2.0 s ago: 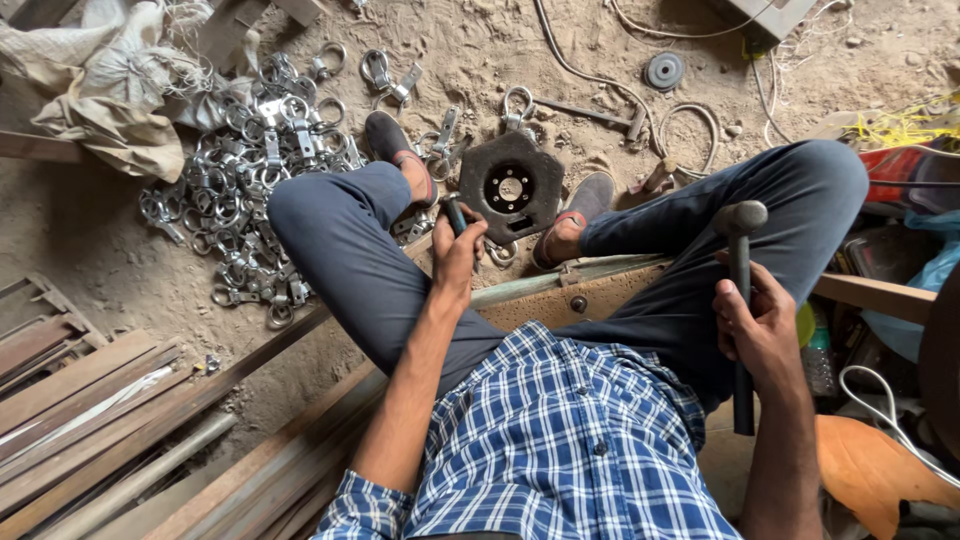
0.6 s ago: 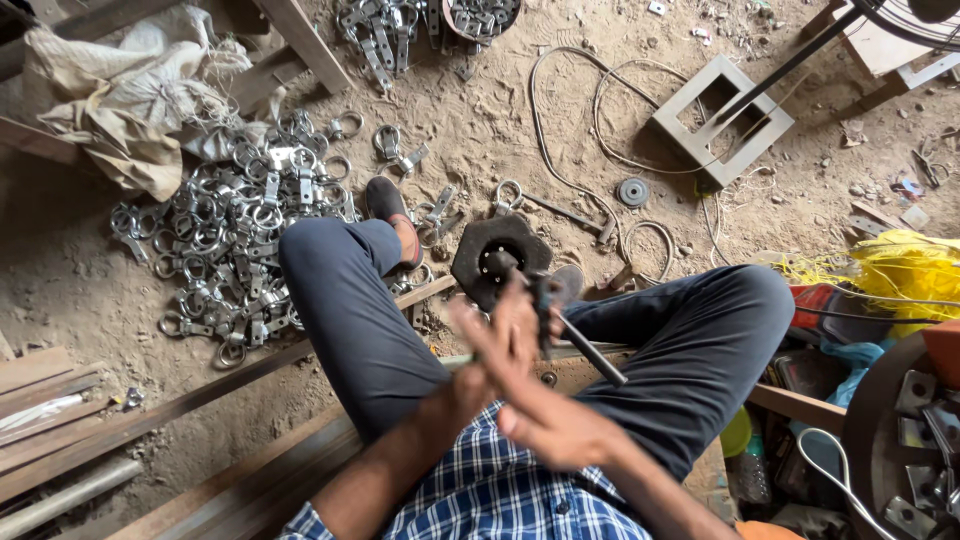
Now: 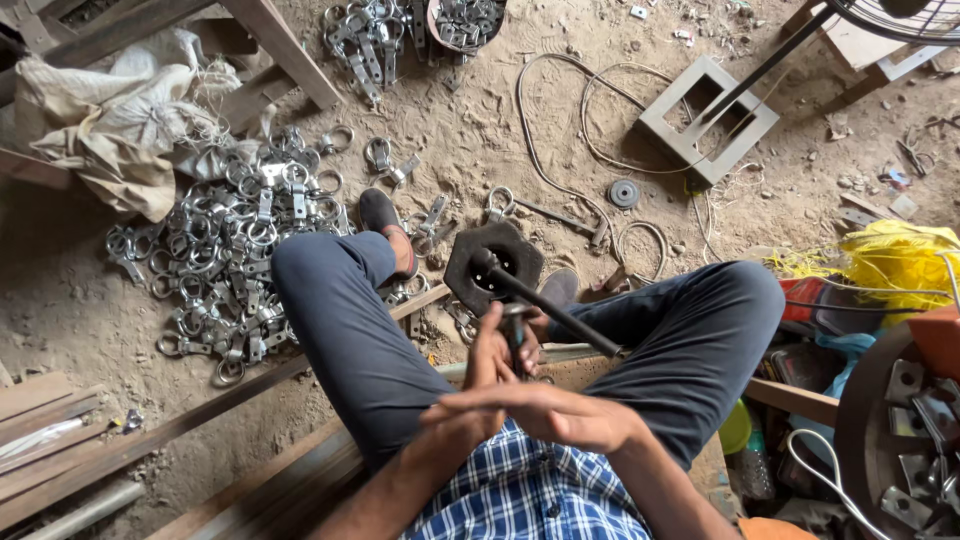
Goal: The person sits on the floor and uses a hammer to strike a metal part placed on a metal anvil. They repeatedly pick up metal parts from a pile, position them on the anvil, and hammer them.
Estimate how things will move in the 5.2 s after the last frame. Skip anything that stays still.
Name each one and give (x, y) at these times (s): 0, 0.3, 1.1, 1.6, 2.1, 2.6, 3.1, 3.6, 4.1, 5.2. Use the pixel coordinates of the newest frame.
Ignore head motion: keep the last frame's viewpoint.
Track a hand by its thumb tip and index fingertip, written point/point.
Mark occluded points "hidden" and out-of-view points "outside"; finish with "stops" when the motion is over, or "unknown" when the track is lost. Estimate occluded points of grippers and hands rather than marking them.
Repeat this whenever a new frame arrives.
short steel punch: (516, 339) (521, 373) (511, 357) (509, 342) (513, 364) (495, 336) (481, 331) (466, 326) (469, 320) (451, 333)
left hand: (494, 305)/(540, 317) (513, 336)/(532, 325) (526, 335)/(528, 340) (536, 341)/(538, 343) (517, 340)/(514, 328) (509, 340)/(520, 320) (486, 346)/(523, 296) (504, 359)/(523, 319) (498, 360)/(508, 331) (499, 345)/(514, 306)
right hand: (567, 408)/(454, 398) (615, 310)/(524, 272) (564, 321)/(489, 288) (586, 298)/(513, 281) (549, 315)/(475, 306) (547, 316)/(502, 310) (483, 341)/(474, 313) (497, 346)/(481, 336) (484, 334)/(509, 338) (591, 295)/(588, 338)

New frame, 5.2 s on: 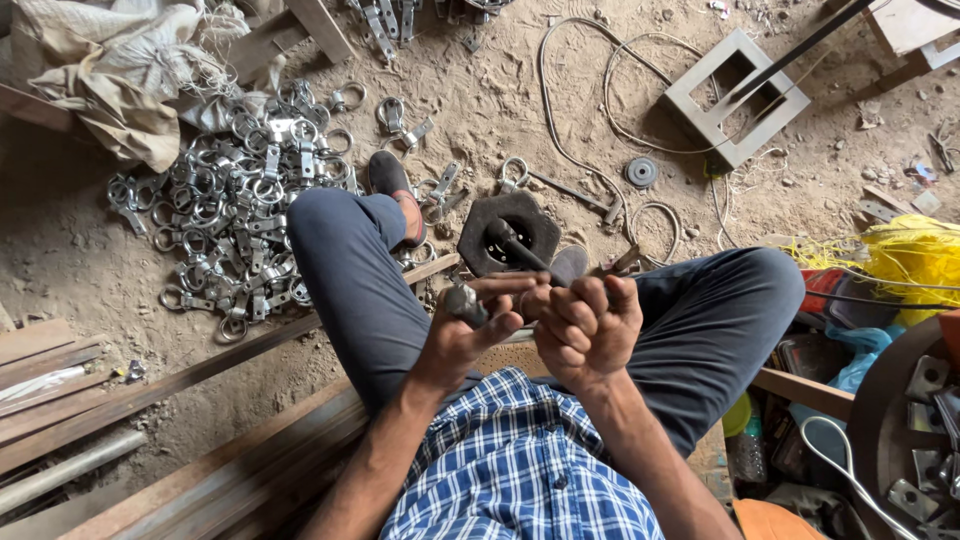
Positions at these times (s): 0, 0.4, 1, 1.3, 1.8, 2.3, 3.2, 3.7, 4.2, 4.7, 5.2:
hammer with dark handle: (540, 267) (540, 267) (540, 267) (540, 267) (535, 260) (587, 246) (738, 298) (742, 297) (752, 301) stops
short steel punch: (466, 306) (487, 329) (486, 334) (489, 329) (466, 298) (481, 275) (513, 238) stops
left hand: (517, 322)/(532, 282) (552, 347)/(557, 309) (551, 350)/(555, 331) (545, 345)/(551, 317) (474, 305)/(477, 296) (479, 267)/(482, 254) (518, 251)/(518, 229) (525, 256)/(528, 238) (525, 244)/(526, 224) (521, 251)/(516, 215) (523, 252)/(526, 227)
right hand: (612, 275)/(606, 320) (605, 277)/(596, 319) (599, 277)/(593, 319) (591, 276)/(586, 317) (544, 262)/(565, 269) (610, 289)/(607, 296) (700, 354)/(687, 366) stops

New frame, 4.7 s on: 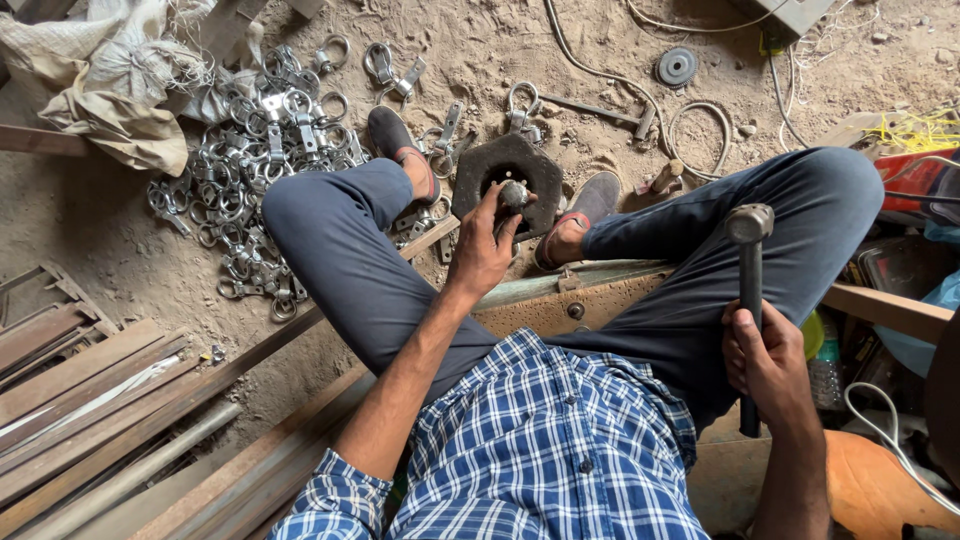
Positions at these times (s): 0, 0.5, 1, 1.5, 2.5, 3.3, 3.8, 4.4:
hammer with dark handle: (750, 297) (749, 297) (749, 295) (635, 273) (582, 254) (660, 276) (727, 295) (702, 293)
short steel punch: (513, 197) (515, 198) (522, 205) (528, 210) (521, 210) (495, 207) (494, 203) (516, 214)
left hand: (519, 217)/(506, 178) (523, 217)/(522, 188) (522, 220)/(512, 191) (528, 226)/(527, 199) (524, 225)/(520, 192) (512, 225)/(508, 203) (513, 216)/(512, 197) (525, 223)/(524, 204)
right hand: (737, 311)/(723, 326) (736, 311)/(722, 325) (767, 301)/(725, 320) (643, 303)/(656, 280) (592, 275)/(611, 235) (665, 300)/(678, 274) (730, 313)/(743, 297) (708, 316)/(722, 295)

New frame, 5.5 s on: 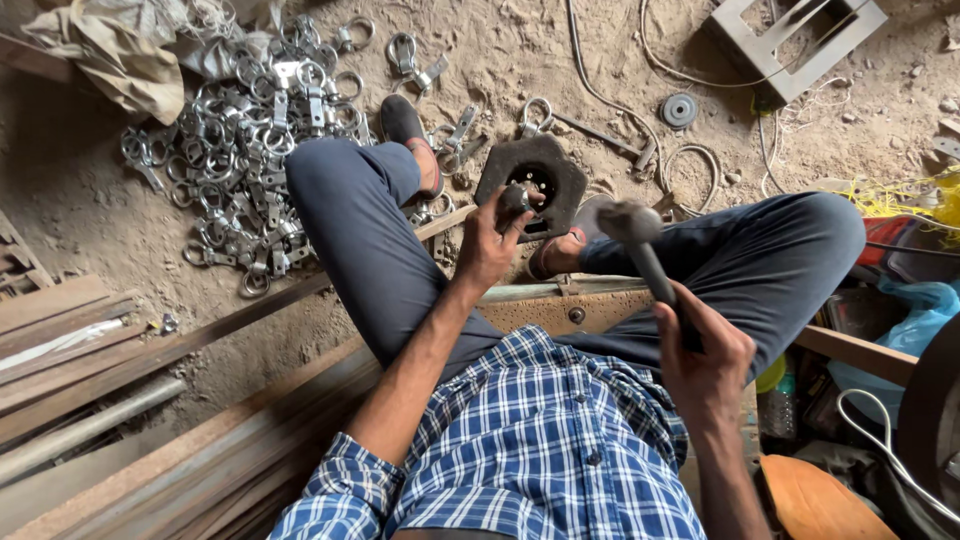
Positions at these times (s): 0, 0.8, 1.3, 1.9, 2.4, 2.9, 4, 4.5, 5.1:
hammer with dark handle: (654, 273) (695, 314) (698, 310) (694, 316) (695, 316) (692, 310) (602, 226) (601, 225) (625, 230)
short steel punch: (516, 199) (525, 205) (526, 205) (526, 216) (523, 214) (532, 207) (539, 209) stops
left hand: (530, 213)/(529, 192) (540, 217)/(543, 201) (540, 216)/(543, 201) (539, 222)/(546, 205) (541, 220)/(545, 206) (546, 216)/(550, 203) (551, 222)/(546, 200) (549, 221)/(541, 197) (552, 227)/(549, 203)
right hand: (660, 303)/(670, 278) (695, 344)/(710, 328) (700, 340)/(713, 324) (697, 342)/(713, 327) (696, 343)/(711, 327) (695, 340)/(709, 324) (616, 260)/(629, 234) (611, 264)/(621, 238) (631, 263)/(647, 237)

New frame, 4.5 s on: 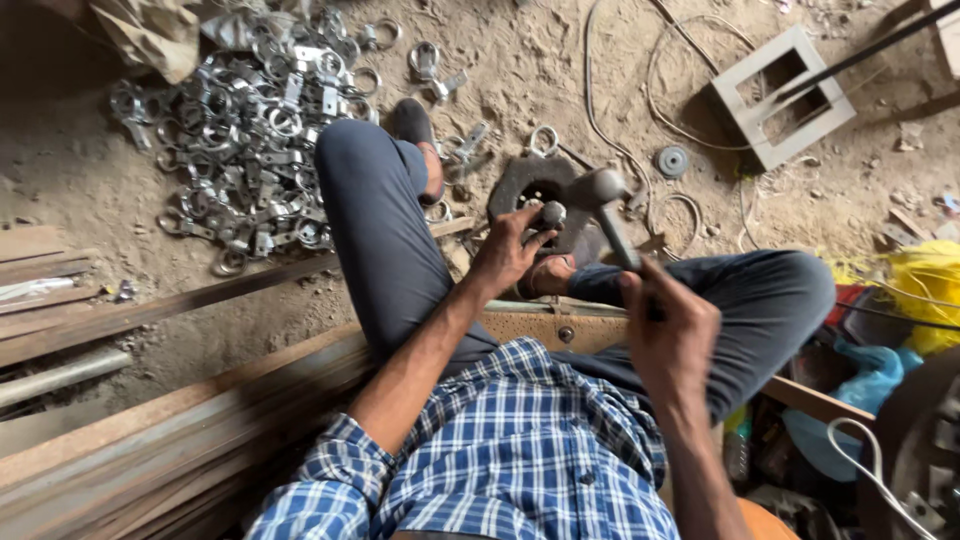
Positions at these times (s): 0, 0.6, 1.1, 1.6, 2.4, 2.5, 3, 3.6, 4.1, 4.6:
hammer with dark handle: (619, 240) (656, 244) (684, 310) (689, 322) (676, 258) (627, 243) (608, 241) (613, 264) (618, 282) (601, 290)
short steel punch: (547, 218) (548, 218) (529, 204) (543, 208) (546, 212) (545, 215) (547, 217) (549, 242) hidden hidden
left hand: (554, 233)/(548, 209) (556, 239)/(555, 216) (542, 216)/(540, 201) (552, 223)/(551, 201) (559, 228)/(554, 212) (557, 229)/(553, 212) (556, 230)/(553, 212) (566, 257)/(565, 237) (554, 258)/(561, 238) (559, 259)/(564, 234)
right hand: (626, 278)/(636, 255) (659, 275)/(675, 254) (687, 340)/(698, 323) (689, 348)/(704, 334) (667, 299)/(684, 270) (628, 281)/(643, 259) (615, 282)/(631, 250) (629, 308)/(630, 282) (624, 317)/(642, 280) (612, 325)/(627, 293)

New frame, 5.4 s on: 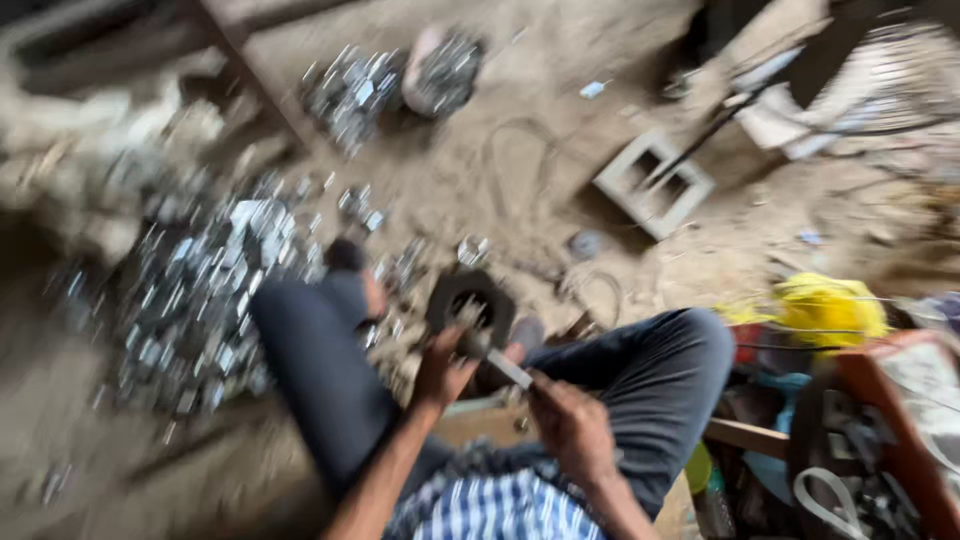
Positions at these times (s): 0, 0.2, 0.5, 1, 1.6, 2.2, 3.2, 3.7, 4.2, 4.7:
hammer with dark handle: (507, 368) (517, 358) (528, 371) (605, 378) (535, 363) (621, 405) (530, 388) (534, 358) (575, 402) (582, 394)
short steel punch: hidden (479, 344) (480, 347) (479, 338) (476, 341) (478, 346) (452, 343) (437, 307) hidden hidden
left hand: (480, 356)/(468, 326) (487, 358)/(477, 336) (487, 362)/(482, 339) (487, 352)/(482, 331) (487, 354)/(479, 328) (478, 319)/(485, 356) (421, 304)/(437, 282) (387, 269)/(421, 286) (486, 401)/(479, 405) (490, 431)/(489, 385)
right hand: (537, 404)/(532, 387) (551, 393)/(548, 365) (543, 402)/(544, 373) (572, 389)/(584, 373) (552, 390)/(556, 376) (625, 432)/(622, 421) (534, 403)/(522, 412) (544, 394)/(534, 396) (578, 435)/(576, 413) (580, 411)/(585, 387)

